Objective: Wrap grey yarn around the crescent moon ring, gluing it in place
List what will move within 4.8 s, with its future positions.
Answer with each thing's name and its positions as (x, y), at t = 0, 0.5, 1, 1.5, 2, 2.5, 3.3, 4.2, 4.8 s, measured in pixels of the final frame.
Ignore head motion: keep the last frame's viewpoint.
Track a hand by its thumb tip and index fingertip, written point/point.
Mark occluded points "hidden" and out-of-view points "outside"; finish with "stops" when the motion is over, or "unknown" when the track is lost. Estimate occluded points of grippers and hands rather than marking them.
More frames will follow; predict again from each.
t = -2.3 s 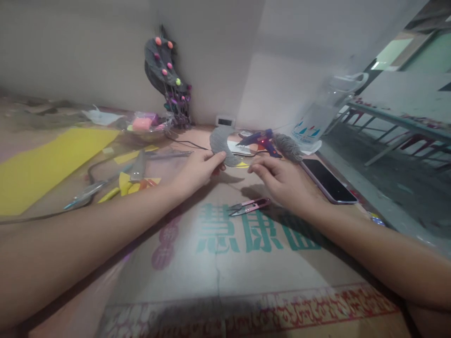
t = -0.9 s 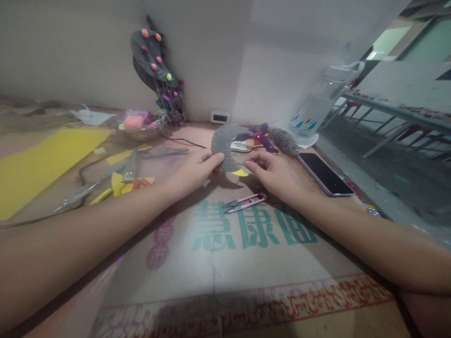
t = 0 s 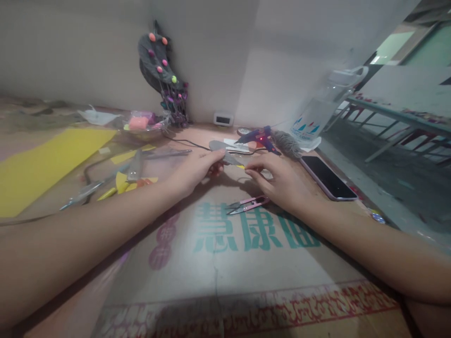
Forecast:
grey yarn-wrapped crescent moon: (218, 146) (224, 154) (229, 152) (225, 138) (220, 138) (208, 141) (210, 137) (210, 139) (204, 134)
blue hot glue gun: (259, 134) (259, 134) (259, 134) (259, 134) (259, 134) (259, 134) (259, 134) (263, 134) (272, 163)
left hand: (227, 152)/(222, 169) (228, 149)/(230, 166) (229, 147)/(229, 165) (223, 157)/(218, 166) (234, 161)/(228, 159) (229, 150)/(221, 165) (229, 152)/(219, 168) (230, 153)/(219, 170) (226, 151)/(217, 166)
right hand: (246, 170)/(246, 174) (248, 166)/(249, 172) (249, 160)/(253, 168) (247, 169)/(253, 172) (241, 177)/(244, 183) (239, 179)/(240, 175) (267, 145)/(269, 147) (258, 145)/(260, 144) (261, 170)/(261, 178)

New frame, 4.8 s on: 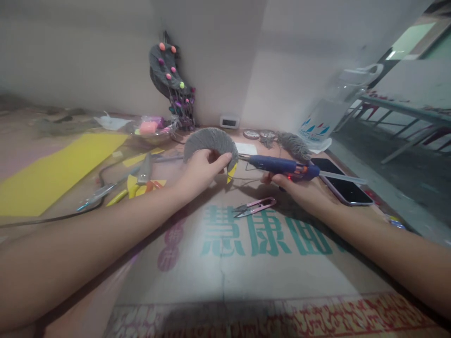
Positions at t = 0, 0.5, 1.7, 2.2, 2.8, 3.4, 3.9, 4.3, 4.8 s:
blue hot glue gun: (280, 167) (273, 176) (270, 178) (270, 176) (269, 178) (271, 175) (273, 173) (274, 171) (275, 169)
right hand: (268, 173)/(268, 181) (261, 185)/(266, 188) (260, 186)/(265, 188) (259, 185)/(267, 189) (257, 185)/(264, 188) (258, 183)/(267, 187) (263, 180)/(271, 183) (261, 178)/(266, 182) (262, 176)/(264, 176)

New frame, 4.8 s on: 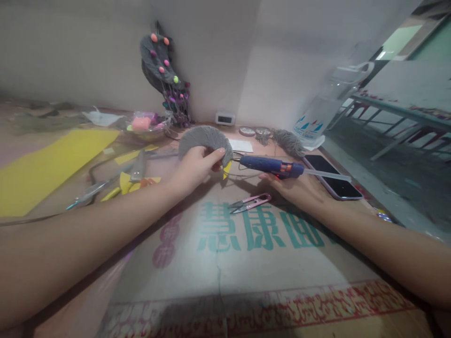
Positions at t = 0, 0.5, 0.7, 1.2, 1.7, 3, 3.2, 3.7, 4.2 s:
grey yarn-wrapped crescent moon: (205, 136) (206, 136) (205, 136) (207, 136) (207, 138) (216, 144) (216, 144) (225, 144) (225, 142)
blue hot glue gun: (270, 165) (270, 164) (274, 160) (266, 127) (262, 135) stops
left hand: (225, 149)/(219, 166) (226, 150)/(220, 166) (225, 149)/(219, 165) (226, 149)/(219, 167) (227, 150)/(221, 166) (235, 163)/(224, 178) (236, 164)/(224, 180) (242, 171)/(226, 180) (235, 182)/(243, 170)
right hand: (258, 172)/(260, 173) (257, 171)/(259, 170) (260, 166)/(264, 170) (262, 136)/(263, 138) (263, 154)/(264, 143) (240, 173)/(242, 178) (241, 173)/(241, 176) (244, 167)/(248, 175) (243, 168)/(246, 176)

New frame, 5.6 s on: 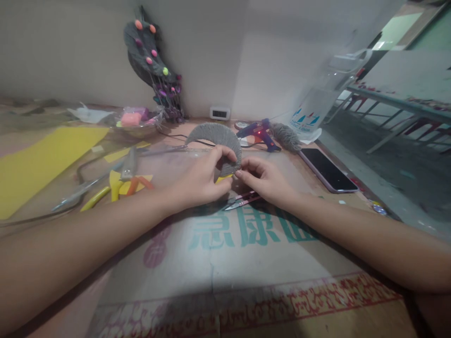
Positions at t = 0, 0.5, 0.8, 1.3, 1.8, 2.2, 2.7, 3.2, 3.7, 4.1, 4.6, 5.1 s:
left hand: (229, 179)/(233, 162) (227, 152)/(231, 164) (226, 157)/(232, 163) (228, 160)/(232, 161) (227, 161)/(232, 163) (228, 161)/(233, 162) (228, 163)/(234, 164) (226, 157)/(229, 158) (228, 160)/(231, 160) (228, 161)/(231, 162) (232, 165)/(233, 162) (235, 166)/(224, 175)
right hand: (234, 172)/(240, 176) (237, 168)/(242, 178) (234, 173)/(239, 176) (234, 170)/(240, 173) (236, 166)/(242, 171) (235, 176)/(238, 167) (234, 175)/(238, 170) (233, 171)/(234, 158) (237, 165)/(241, 173) (235, 168)/(239, 174) (235, 164)/(241, 172) (238, 160)/(243, 168)

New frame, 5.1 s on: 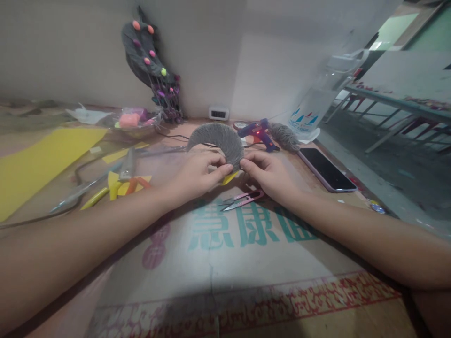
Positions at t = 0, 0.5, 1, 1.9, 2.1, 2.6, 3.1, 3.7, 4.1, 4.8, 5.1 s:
left hand: (234, 166)/(223, 176) (231, 165)/(223, 177) (230, 162)/(218, 175) (229, 163)/(223, 174) (228, 162)/(225, 175) (224, 165)/(221, 175) (227, 167)/(223, 176) (238, 169)/(237, 167) (220, 140)/(232, 159) (227, 151)/(225, 160) (229, 156)/(226, 160)
right hand: (237, 160)/(242, 168) (239, 159)/(244, 168) (236, 163)/(242, 171) (239, 159)/(241, 167) (239, 158)/(242, 166) (237, 160)/(240, 167) (238, 160)/(240, 167) (235, 170)/(236, 173) (241, 159)/(238, 165) (238, 163)/(241, 171) (237, 162)/(240, 173)

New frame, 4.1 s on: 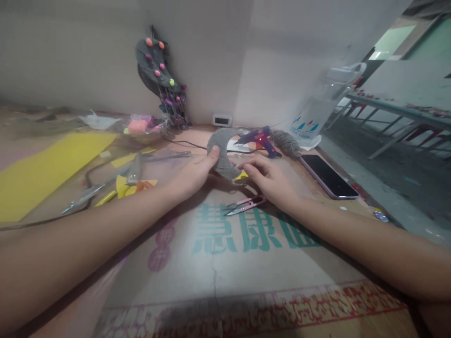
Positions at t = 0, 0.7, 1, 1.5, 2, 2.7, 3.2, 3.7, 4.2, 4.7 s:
grey yarn-wrapped crescent moon: (218, 146) (226, 139) (225, 140) (217, 136) (215, 137) (211, 137) stops
blue hot glue gun: (258, 135) (258, 135) (258, 135) (258, 135) (258, 135) (263, 130) (264, 146) (266, 173) stops
left hand: (224, 147)/(235, 165) (231, 157)/(229, 165) (232, 161)/(230, 166) (229, 155)/(223, 162) (227, 154)/(218, 165) (226, 153)/(220, 160) (225, 154)/(216, 162) stops
right hand: (244, 165)/(241, 171) (241, 169)/(244, 176) (240, 168)/(243, 178) (254, 155)/(258, 166) (268, 148)/(273, 137) (258, 142)/(261, 142) unknown

